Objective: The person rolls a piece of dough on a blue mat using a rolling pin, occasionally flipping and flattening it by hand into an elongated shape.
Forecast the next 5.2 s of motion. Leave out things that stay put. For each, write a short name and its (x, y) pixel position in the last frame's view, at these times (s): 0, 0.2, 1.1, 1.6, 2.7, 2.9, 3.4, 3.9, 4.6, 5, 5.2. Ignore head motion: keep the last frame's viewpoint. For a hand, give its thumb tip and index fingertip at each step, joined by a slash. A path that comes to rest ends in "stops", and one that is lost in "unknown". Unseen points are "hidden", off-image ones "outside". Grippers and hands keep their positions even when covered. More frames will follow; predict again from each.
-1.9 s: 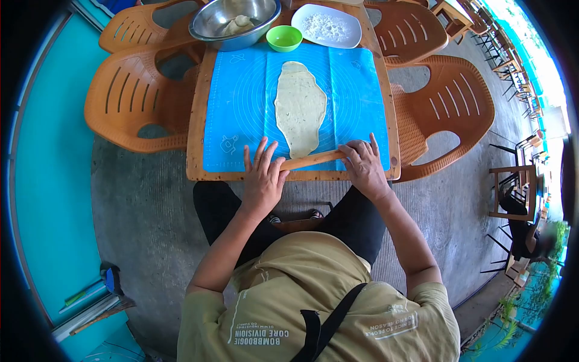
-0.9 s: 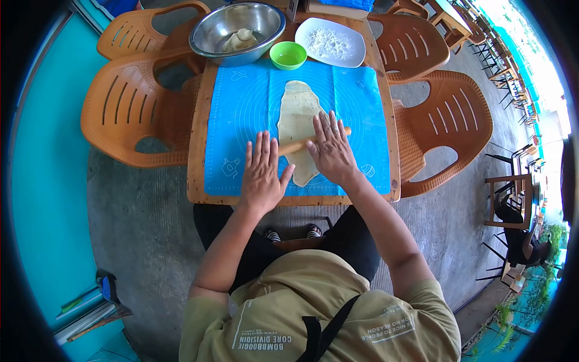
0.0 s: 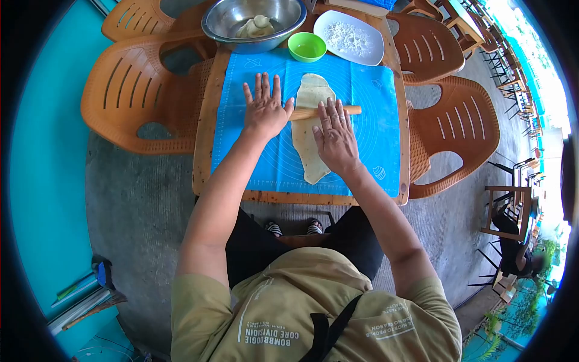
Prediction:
wooden rolling pin: (316, 112) (313, 109) (301, 87) (298, 80) (294, 72) (293, 71) (294, 69) (296, 69) (299, 75) (304, 87) (305, 90)
right hand: (315, 123)/(323, 100) (313, 118)/(321, 93) (324, 96)/(329, 76) (320, 79)/(323, 63) (324, 72)/(324, 57) (323, 72)/(324, 57) (337, 77)/(339, 60) (344, 91)/(345, 78) (344, 105)/(347, 91) (344, 96)/(345, 79) (342, 93)/(342, 73)

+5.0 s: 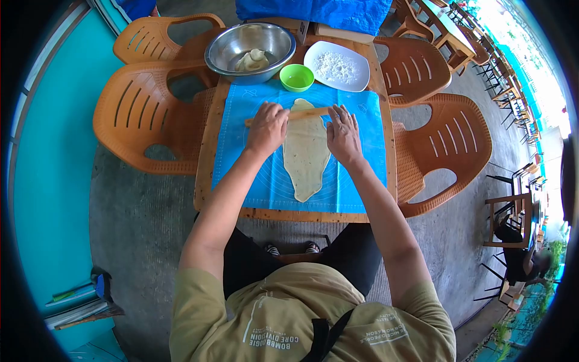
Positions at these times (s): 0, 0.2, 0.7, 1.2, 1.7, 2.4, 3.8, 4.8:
wooden rolling pin: (293, 115) (294, 118) (301, 134) (301, 150) (305, 159) (311, 178) (309, 207) (312, 172)
left hand: (287, 120)/(290, 106) (288, 117)/(283, 101) (293, 138)/(286, 115) (294, 170)/(290, 144) (297, 180)/(289, 152) (290, 175)/(287, 152) (287, 216)/(291, 202) (295, 179)/(284, 154)
right hand: (329, 121)/(329, 106) (327, 119)/(327, 101) (330, 128)/(331, 109) (339, 155)/(337, 135) (336, 163)/(339, 143) (316, 160)/(321, 141) (335, 206)/(332, 192) (324, 180)/(334, 155)

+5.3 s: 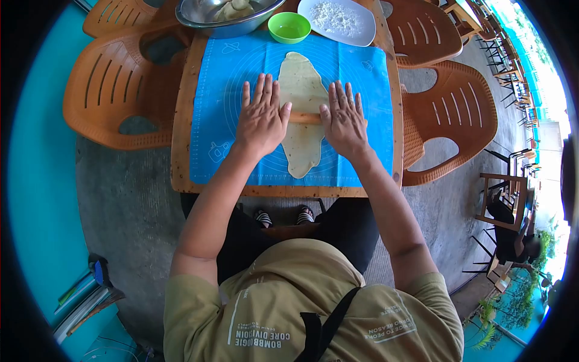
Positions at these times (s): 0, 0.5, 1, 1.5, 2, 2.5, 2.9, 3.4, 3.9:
wooden rolling pin: (305, 119) (303, 102) (309, 100) (309, 95) (309, 88) (309, 81) (307, 75) (307, 64) (307, 56)
left hand: (288, 101)/(273, 77) (288, 71)/(272, 49) unknown
right hand: (323, 103)/(335, 82) (321, 72)/(333, 55) (322, 80)/(337, 60) (317, 89)/(328, 68) unknown

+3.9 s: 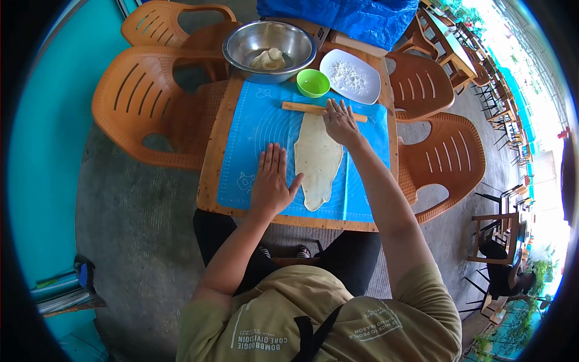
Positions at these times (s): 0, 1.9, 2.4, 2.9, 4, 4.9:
wooden rolling pin: (325, 110) (327, 106) (336, 164) (325, 199) (322, 216) (325, 196)
left hand: (301, 171)/(280, 146) (299, 170)/(280, 147) (287, 163)/(271, 141) (303, 205)/(303, 181) (295, 226)/(301, 212) (301, 208)/(301, 185)
right hand: (324, 110)/(329, 97) (338, 108)/(336, 102) (351, 170)/(349, 160) (338, 205)/(337, 195) (342, 225)/(336, 213) (327, 218)/(334, 194)

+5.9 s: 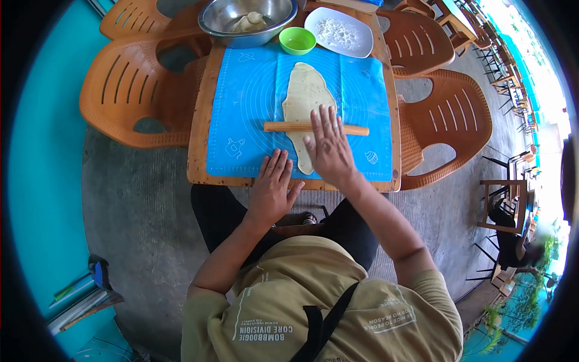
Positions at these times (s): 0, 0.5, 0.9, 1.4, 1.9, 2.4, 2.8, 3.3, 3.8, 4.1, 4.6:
wooden rolling pin: (317, 128) (315, 109) (317, 96) (316, 90) (317, 79) (317, 71) (317, 67) (317, 72) (318, 83) (317, 99) (318, 105)
right hand: (307, 134)/(317, 108) (294, 106)/(305, 83) (295, 72)/(311, 55) (303, 90)/(317, 69) (311, 61)/(326, 49) (311, 69)/(321, 54) (313, 60)/(321, 48) (327, 78)/(327, 67) (327, 77)/(334, 63) (330, 113)/(337, 93) (317, 103)/(326, 82)

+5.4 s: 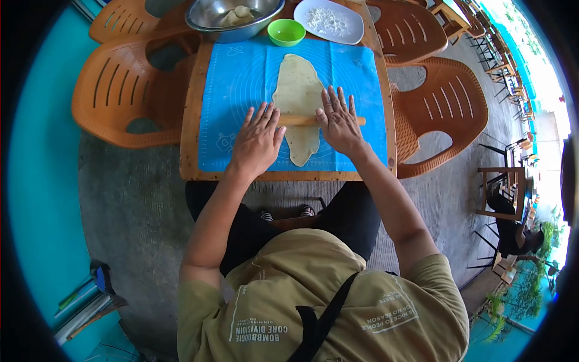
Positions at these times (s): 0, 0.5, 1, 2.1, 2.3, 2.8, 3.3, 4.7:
wooden rolling pin: (312, 120) (311, 140) (314, 151) (313, 167) (313, 168) (309, 143) (308, 135) (305, 97)
left hand: (283, 127)/(274, 105) (282, 154)/(278, 128) (287, 177)/(283, 151) (287, 188)/(287, 168) (279, 178)/(287, 161) (271, 152)/(280, 135) (289, 181)/(285, 162) (294, 186)/(285, 163)

